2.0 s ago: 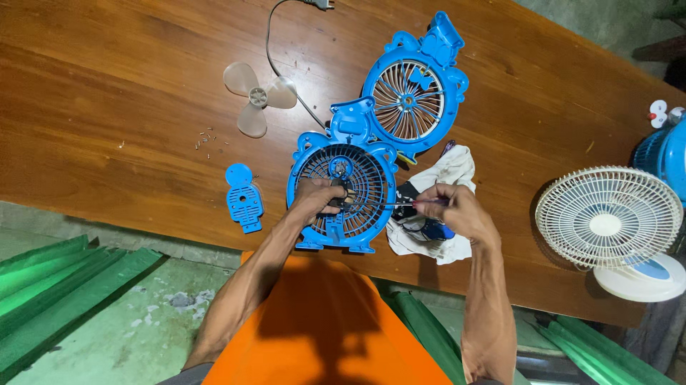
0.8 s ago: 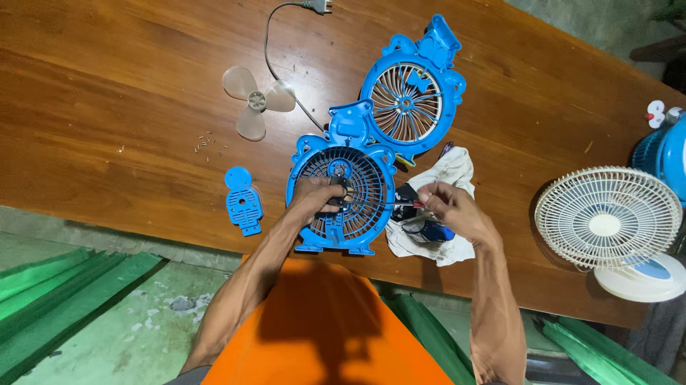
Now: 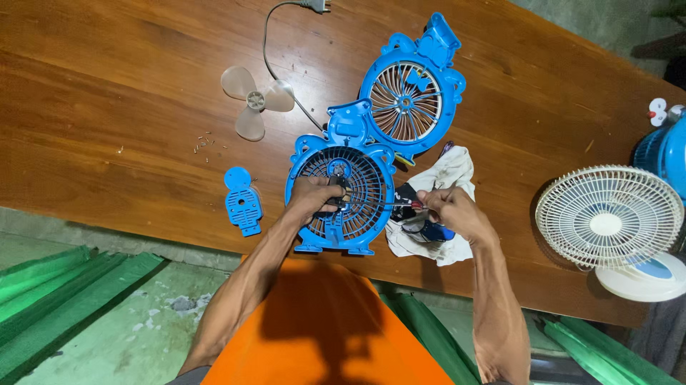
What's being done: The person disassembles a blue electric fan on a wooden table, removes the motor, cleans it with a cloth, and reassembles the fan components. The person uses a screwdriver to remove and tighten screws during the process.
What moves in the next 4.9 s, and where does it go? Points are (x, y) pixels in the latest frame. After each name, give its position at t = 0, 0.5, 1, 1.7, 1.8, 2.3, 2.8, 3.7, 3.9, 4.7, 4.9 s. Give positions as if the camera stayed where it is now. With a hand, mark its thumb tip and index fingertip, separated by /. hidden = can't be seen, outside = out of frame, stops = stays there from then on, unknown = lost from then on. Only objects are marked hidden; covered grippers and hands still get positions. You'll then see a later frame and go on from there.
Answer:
screwdriver with purple and red handle: (415, 204) (414, 203) (412, 199) (413, 201) (413, 200) (428, 195) (418, 204) (415, 205) stops
left hand: (342, 190)/(340, 188) (342, 191)/(340, 189) (341, 190)/(340, 188) (342, 191)/(341, 190) (341, 191)/(340, 190) (340, 198)/(339, 185) (339, 197)/(339, 184) (339, 196)/(339, 186) (339, 196)/(339, 186) (340, 198)/(329, 176) (340, 200)/(330, 178)
right hand: (419, 195)/(422, 210) (417, 197)/(423, 206) (421, 197)/(420, 201) (416, 209)/(413, 198) (415, 207)/(412, 200) (433, 203)/(430, 193) (419, 212)/(417, 202) (416, 212)/(414, 204) (415, 213)/(413, 203) (417, 210)/(412, 215) (418, 217)/(418, 212)

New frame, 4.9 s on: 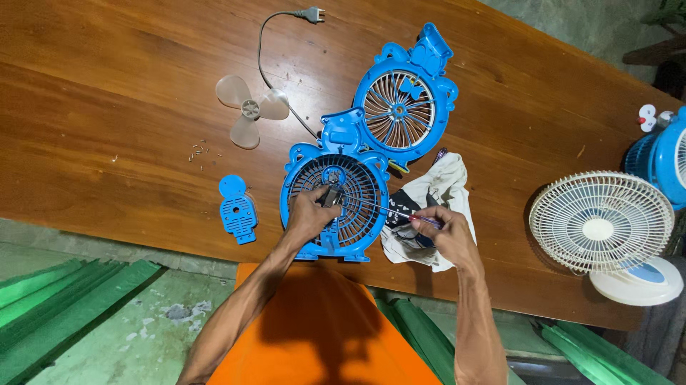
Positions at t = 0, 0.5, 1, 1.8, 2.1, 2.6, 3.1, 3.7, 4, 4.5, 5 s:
small black metal fan motor: (331, 198) (332, 199) (331, 199) (336, 201) (336, 201) (338, 204) (338, 205) (340, 207) (340, 204) (343, 206) (345, 208)
left hand: (338, 208)/(327, 186) (337, 210)/(329, 190) (336, 208)/(327, 188) (341, 205)/(341, 196) (340, 209)/(339, 198) (337, 219)/(336, 196) (339, 220)/(334, 194) (340, 222)/(337, 196) (339, 217)/(338, 197) (336, 204)/(336, 197) (336, 192)/(337, 189)
right hand: (415, 224)/(415, 220) (415, 221)/(409, 218) (414, 225)/(405, 219) (386, 220)/(394, 209) (352, 212)/(354, 206) (352, 213)/(357, 216) (353, 214)/(356, 222) (353, 215)/(356, 222) (348, 225)/(362, 221) (332, 224)/(351, 206) (333, 214)/(347, 214)

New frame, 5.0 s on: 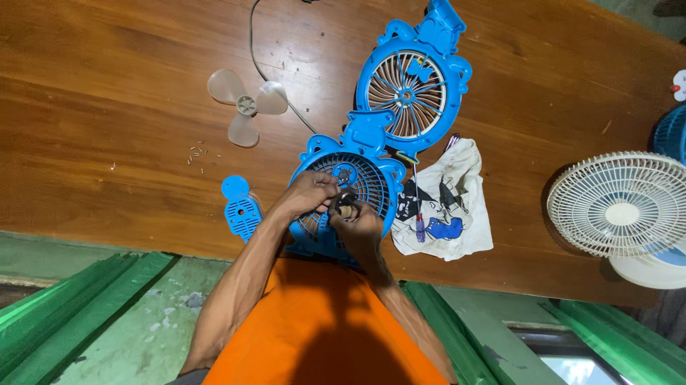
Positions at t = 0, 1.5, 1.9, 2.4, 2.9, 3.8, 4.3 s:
left hand: (337, 190)/(337, 186) (337, 209)/(344, 202) (333, 212)/(338, 202) (337, 216)/(344, 209) (339, 211)/(347, 209) (339, 199)/(339, 189) (349, 175)/(355, 168)
right hand: (334, 214)/(349, 213) (333, 209)/(362, 206) (332, 208)/(362, 207) (333, 209)/(363, 205) (333, 208)/(358, 200) stops

